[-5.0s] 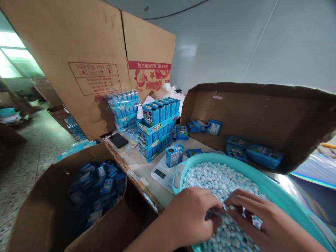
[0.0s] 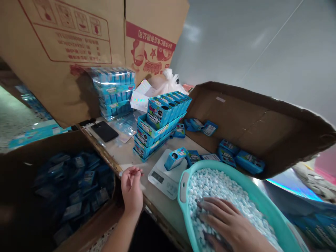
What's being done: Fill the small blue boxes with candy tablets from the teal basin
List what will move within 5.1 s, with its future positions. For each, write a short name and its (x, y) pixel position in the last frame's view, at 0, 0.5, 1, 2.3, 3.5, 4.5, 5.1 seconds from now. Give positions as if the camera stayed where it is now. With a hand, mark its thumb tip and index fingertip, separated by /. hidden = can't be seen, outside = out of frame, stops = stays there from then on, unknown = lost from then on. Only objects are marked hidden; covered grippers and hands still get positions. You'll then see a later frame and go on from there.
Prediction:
small blue candy box: (175, 159) (175, 159) (177, 158) (212, 161) (177, 157) (177, 157) (186, 158)
left hand: (138, 170)/(135, 168) (149, 174)/(148, 172) (177, 167)/(172, 154) (204, 168)/(211, 154) (227, 214)/(226, 199) (223, 218)/(227, 218) (184, 161)/(187, 151)

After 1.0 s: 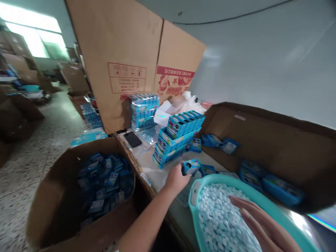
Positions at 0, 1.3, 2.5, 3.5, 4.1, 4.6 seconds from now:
small blue candy box: (191, 167) (223, 171) (191, 167) (191, 167) (199, 167) (210, 175)
left hand: (191, 175)/(187, 163) (214, 176)/(221, 163) (238, 227)/(240, 213) (234, 231)/(239, 231) (197, 170)/(201, 161) (200, 176)/(216, 169)
right hand: (240, 216)/(231, 202) (259, 193)/(238, 189) (244, 215)/(235, 211) (248, 212)/(240, 206) (251, 209)/(242, 206) (253, 212)/(243, 206)

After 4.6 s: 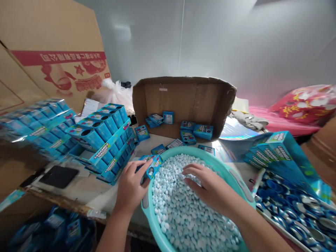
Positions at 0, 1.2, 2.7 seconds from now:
small blue candy box: (152, 167) (136, 168) (136, 168)
left hand: (144, 174)/(153, 159) (177, 195)/(179, 192) (158, 184)/(163, 175)
right hand: (186, 177)/(181, 176) (183, 187)/(180, 180) (183, 185)/(183, 186)

